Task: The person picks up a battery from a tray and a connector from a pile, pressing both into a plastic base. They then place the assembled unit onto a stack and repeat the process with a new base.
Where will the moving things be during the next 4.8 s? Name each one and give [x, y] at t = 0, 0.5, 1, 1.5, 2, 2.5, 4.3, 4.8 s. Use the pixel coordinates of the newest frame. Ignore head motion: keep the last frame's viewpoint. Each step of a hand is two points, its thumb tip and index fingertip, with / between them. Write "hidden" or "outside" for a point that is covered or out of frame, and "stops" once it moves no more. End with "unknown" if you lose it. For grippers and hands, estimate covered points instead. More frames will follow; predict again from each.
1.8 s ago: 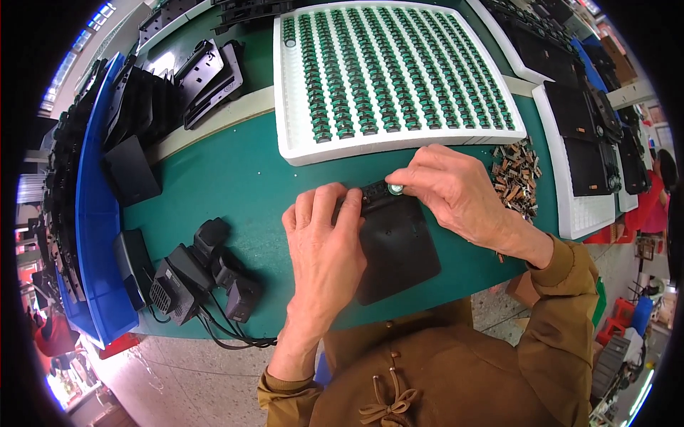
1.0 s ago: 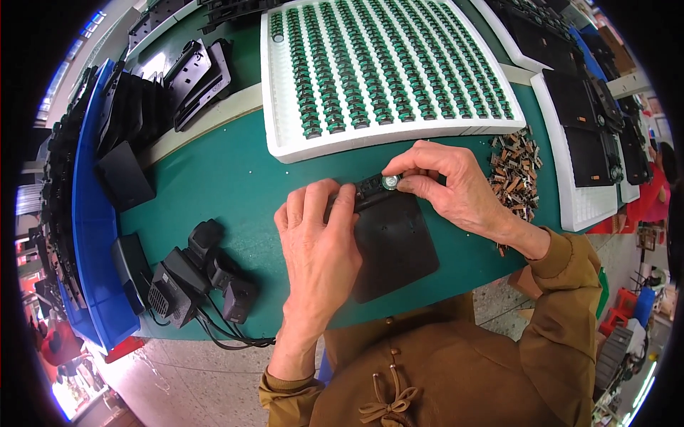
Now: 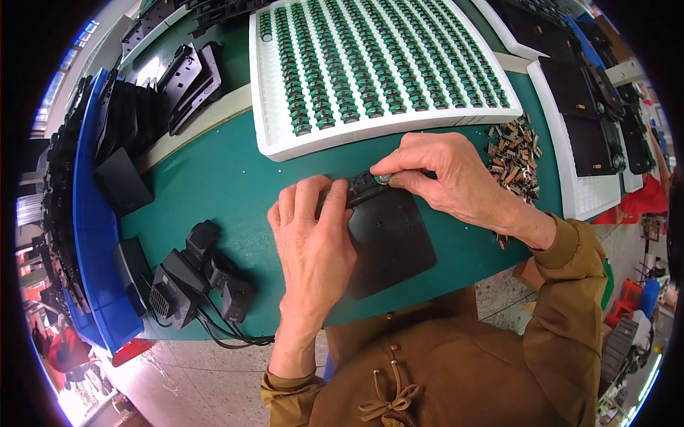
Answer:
small copper-colored connector: hidden hidden hidden [456, 195] [415, 219] [409, 218] stops
right hand: [394, 181]/[381, 171] [489, 160]/[482, 149] [481, 185]/[476, 181] [465, 191]/[457, 188] [422, 216]/[417, 211] [414, 221]/[421, 221] [419, 224]/[416, 214] [416, 222]/[418, 212]

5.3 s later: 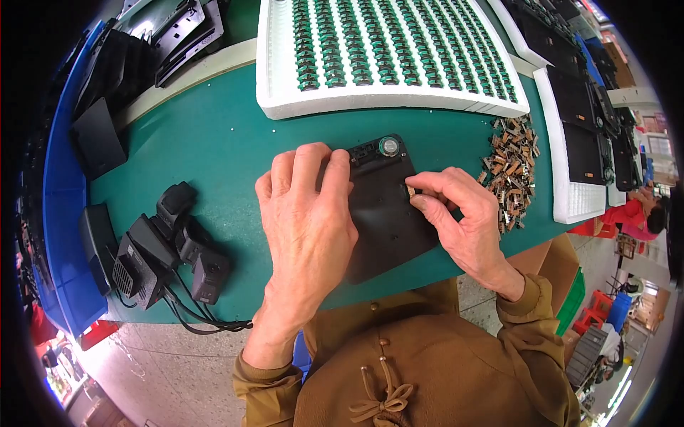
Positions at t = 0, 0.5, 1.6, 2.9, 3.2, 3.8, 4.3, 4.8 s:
black plastic base: [385, 208] [385, 210] [390, 219] [594, 205] stops
green-rimmed coin battery: [389, 146] [389, 146] [397, 149] [608, 221] stops
small copper-colored connector: [411, 192] [411, 194] [412, 208] [596, 223] stops
left hand: [336, 192]/[342, 159] [336, 194]/[342, 159] [329, 190]/[340, 153] [338, 162]/[330, 121] [338, 162]/[330, 123] [342, 165]/[344, 129] [343, 165]/[346, 133] [347, 165]/[351, 137]
right hand: [416, 201]/[417, 186] [418, 206]/[417, 192] [439, 253]/[421, 217] [590, 228]/[592, 224] stops

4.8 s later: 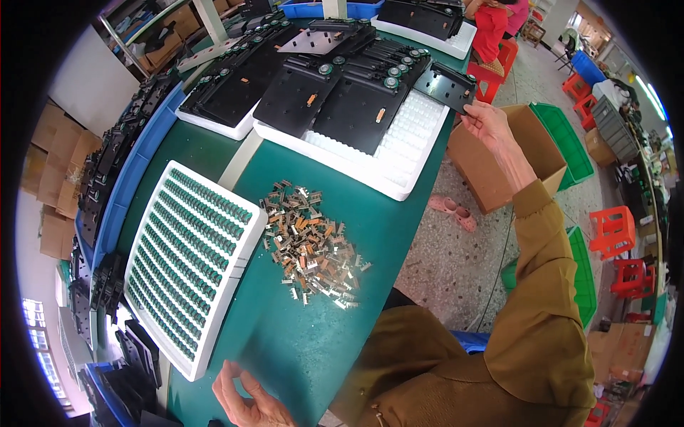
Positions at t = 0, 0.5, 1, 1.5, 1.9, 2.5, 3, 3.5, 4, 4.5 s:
black plastic base: [446, 85] [460, 89] [400, 93] [357, 116] [353, 114] [345, 116] [344, 120] [340, 123] stops
green-rimmed coin battery: [471, 78] [482, 78] [411, 51] [387, 74] [392, 79] [382, 88] [380, 88] stops
small copper-colored connector: [466, 93] [481, 96] [429, 82] [392, 111] [388, 115] [376, 123] [373, 122] [369, 124] stops
left hand: [237, 373]/[222, 363] [242, 373]/[228, 364] [252, 373]/[236, 365] [254, 377]/[236, 369] [257, 379]/[240, 372] [259, 382]/[239, 375] stops
right hand: [465, 105]/[463, 101] [484, 112]/[482, 103] [454, 104]/[440, 91] [409, 135]/[403, 122] [396, 138]/[397, 126] [384, 143]/[384, 134] [380, 144]/[384, 134] [375, 143]/[382, 139] [378, 137]/[384, 146] [327, 214]/[325, 216]

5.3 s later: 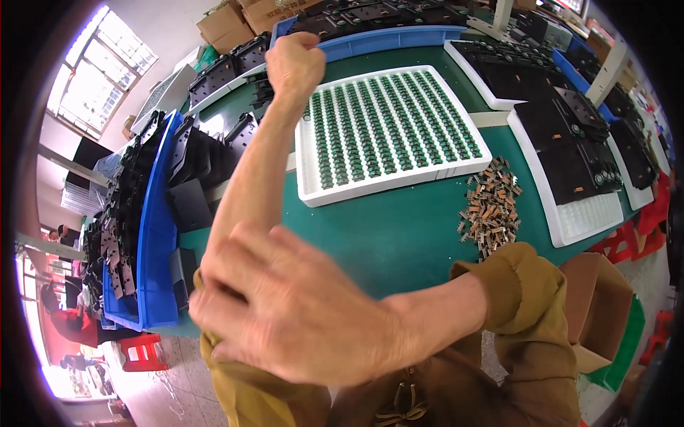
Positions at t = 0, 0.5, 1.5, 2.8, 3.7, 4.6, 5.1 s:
left hand: [310, 51]/[316, 38] [267, 75]/[273, 66] [286, 104]/[290, 93] [283, 115]/[285, 112] [280, 119]/[284, 119] [284, 112]/[284, 109] [283, 115]/[285, 115]
right hand: [223, 341]/[222, 305] [215, 371]/[211, 329] [232, 401]/[212, 340] [244, 418]/[233, 371] [234, 397]/[227, 364] outside/[270, 399] [262, 392]/[256, 356]

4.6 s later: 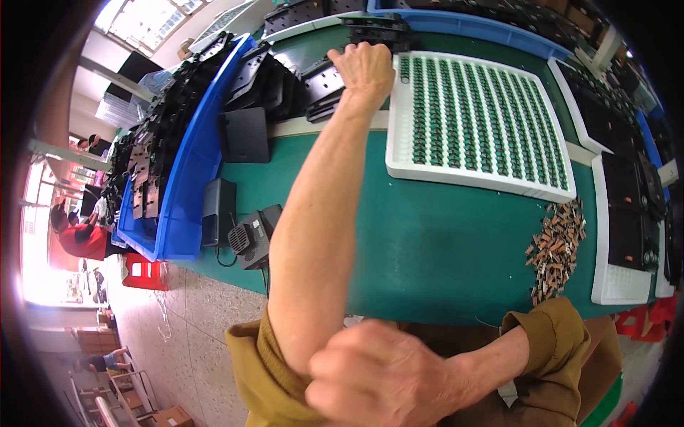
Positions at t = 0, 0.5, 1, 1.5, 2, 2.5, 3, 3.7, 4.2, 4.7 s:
left hand: [375, 67]/[374, 63] [373, 70]/[375, 70] [372, 73]/[374, 73] [378, 77]/[382, 79] [391, 69]/[395, 68] [441, 65]/[446, 59] [414, 72]/[414, 71] [478, 95]/[482, 83] [475, 224]/[489, 208] [479, 242]/[484, 227]
right hand: outside/[313, 394] [304, 384]/[311, 346] [311, 395]/[308, 362] [299, 205]/[317, 198] [384, 108]/[386, 123] [409, 129]/[384, 151] [434, 117]/[430, 105] [445, 208]/[436, 202] [378, 101]/[380, 99] [355, 82]/[360, 76]

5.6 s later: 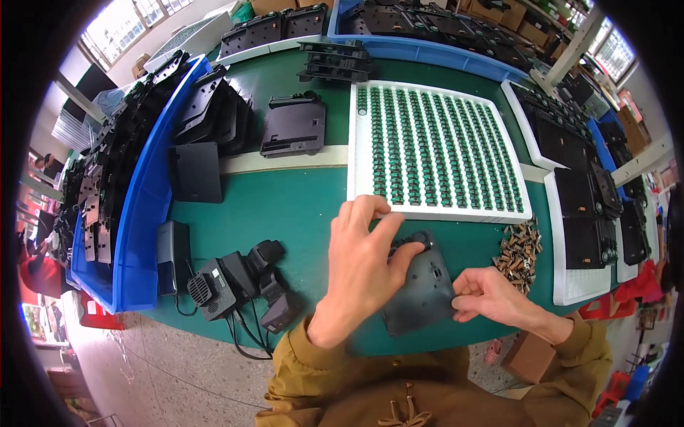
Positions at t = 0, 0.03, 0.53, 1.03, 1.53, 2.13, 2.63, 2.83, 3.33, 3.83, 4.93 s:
green-rimmed coin battery: hidden hidden hidden hidden [406, 192] [428, 247] [424, 245] stops
left hand: [411, 248]/[400, 225] [408, 252]/[398, 229] [402, 273]/[404, 251] [398, 274]/[401, 252] [396, 266]/[397, 249] [394, 267]/[402, 242] stops
right hand: [452, 302]/[453, 301] [455, 300]/[458, 300] [369, 104]/[364, 102] [372, 107]/[367, 106] [419, 197]/[400, 183] [435, 251]/[430, 242] [431, 255]/[432, 239] [431, 256]/[429, 241] [435, 247]/[438, 241] [429, 251]/[432, 243] [489, 275]/[492, 272]

